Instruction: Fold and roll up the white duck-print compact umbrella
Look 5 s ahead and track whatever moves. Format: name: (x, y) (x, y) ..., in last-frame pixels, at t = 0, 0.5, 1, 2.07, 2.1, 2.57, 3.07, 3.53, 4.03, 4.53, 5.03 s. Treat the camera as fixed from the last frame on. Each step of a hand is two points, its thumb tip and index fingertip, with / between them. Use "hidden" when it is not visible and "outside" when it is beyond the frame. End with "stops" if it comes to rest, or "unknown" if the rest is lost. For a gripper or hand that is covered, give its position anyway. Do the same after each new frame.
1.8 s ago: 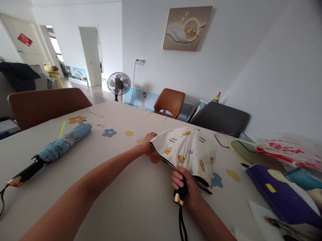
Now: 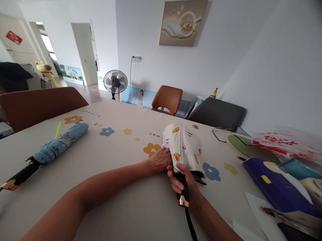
white duck-print compact umbrella: (182, 150) (183, 146) (184, 149) (223, 162) (216, 161) (172, 170) (187, 173) (188, 170) (196, 179) (193, 174) (173, 163)
left hand: (176, 164)/(173, 161) (176, 162)/(176, 162) (180, 121)/(178, 123) (149, 133)/(148, 132) (147, 136)/(146, 133) (133, 148)/(133, 143) (136, 148)/(133, 140) (158, 154)/(159, 146) (208, 185)/(226, 188) (178, 147)/(196, 140) (135, 154)/(138, 141)
right hand: (175, 163)/(169, 168) (181, 161)/(178, 166) (169, 169)/(173, 181) (174, 169)/(179, 181) (173, 169)/(177, 181) (157, 185)/(157, 187) (162, 171)/(162, 178) (162, 170)/(159, 179) (166, 174)/(159, 180) (162, 173)/(163, 181) (166, 169)/(165, 179)

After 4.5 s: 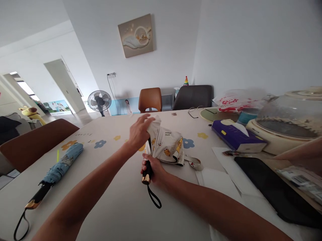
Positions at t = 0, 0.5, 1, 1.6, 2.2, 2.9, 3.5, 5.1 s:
white duck-print compact umbrella: (162, 146) (153, 146) (154, 143) (157, 142) (155, 143) (151, 141) (154, 142) (163, 139)
left hand: (146, 131)/(156, 122) (124, 150)/(125, 141) (126, 147)/(127, 140) (134, 134)/(134, 133) (143, 126)/(143, 129) (134, 120)/(133, 123) (138, 128)/(136, 129) (161, 134)/(157, 133)

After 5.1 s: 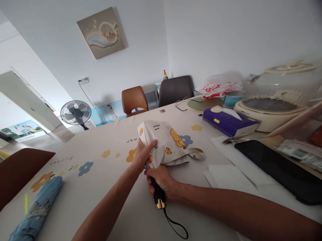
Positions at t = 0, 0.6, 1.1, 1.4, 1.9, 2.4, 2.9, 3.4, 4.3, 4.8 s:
white duck-print compact umbrella: (160, 146) (157, 144) (158, 150) (160, 151) (157, 154) (159, 149) (153, 149) (159, 146) (164, 149) (155, 148)
left hand: (157, 141)/(151, 139) (151, 138)/(148, 135) (142, 131)/(148, 134) (146, 133)/(141, 124) (176, 149)/(188, 152) (145, 147)/(141, 145) (149, 147)/(150, 146) unknown
right hand: (147, 174)/(150, 176) (143, 175)/(143, 173) (142, 178)/(145, 181) (143, 172)/(146, 174) (144, 173)/(147, 174) (144, 173)/(146, 174) (143, 175)/(144, 175) (146, 167)/(151, 170) (147, 165)/(151, 169) (146, 161)/(151, 166)

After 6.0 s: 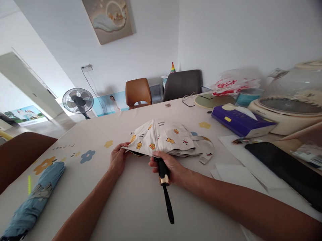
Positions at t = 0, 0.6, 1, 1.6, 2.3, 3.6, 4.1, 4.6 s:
white duck-print compact umbrella: (160, 141) (164, 137) (165, 138) (155, 142) (163, 127) (163, 145) (152, 146) (153, 145)
left hand: (128, 147)/(127, 147) (126, 151)/(133, 146) (159, 134)/(159, 133) (142, 122)/(144, 120) unknown

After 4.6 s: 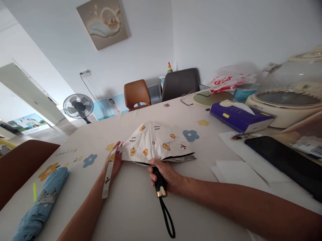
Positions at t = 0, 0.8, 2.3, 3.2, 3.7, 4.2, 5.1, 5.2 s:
white duck-print compact umbrella: (153, 146) (155, 145) (154, 148) (153, 149) (161, 141) (151, 142) (156, 151) (154, 149)
left hand: (120, 145)/(122, 141) (131, 143)/(131, 139) (131, 134)/(130, 137) (131, 135)/(130, 133) (155, 147)/(151, 143) (140, 131)/(148, 131) (135, 125)/(143, 126) (134, 120)/(140, 122)
right hand: (150, 161)/(153, 167) (150, 161)/(153, 167) (150, 161)/(153, 166) (150, 161)/(154, 166) (148, 167)/(154, 172) (149, 177)/(155, 180) (147, 182)/(151, 187) (147, 182)/(151, 187)

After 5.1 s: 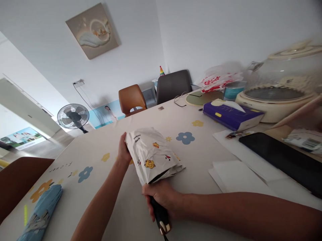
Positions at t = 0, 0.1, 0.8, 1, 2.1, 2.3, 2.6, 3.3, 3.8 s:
white duck-print compact umbrella: (151, 158) (149, 156) (155, 158) (153, 157) (154, 161) (154, 161) (157, 158) (150, 155) (149, 151)
left hand: (128, 132)/(137, 133) (127, 128)/(134, 129) (155, 128)/(151, 135) (153, 129)/(152, 130) (169, 150)/(180, 146) (167, 146)/(175, 148) (136, 144)/(143, 141) (116, 172)/(113, 171) (117, 173)/(114, 167)
right hand: (144, 194)/(147, 199) (143, 194)/(147, 199) (142, 186)/(147, 189) (141, 186)/(145, 190) (141, 189)/(146, 192) (142, 187)/(147, 191) (140, 184)/(146, 187) (146, 161)/(146, 177) (145, 175)/(150, 181)

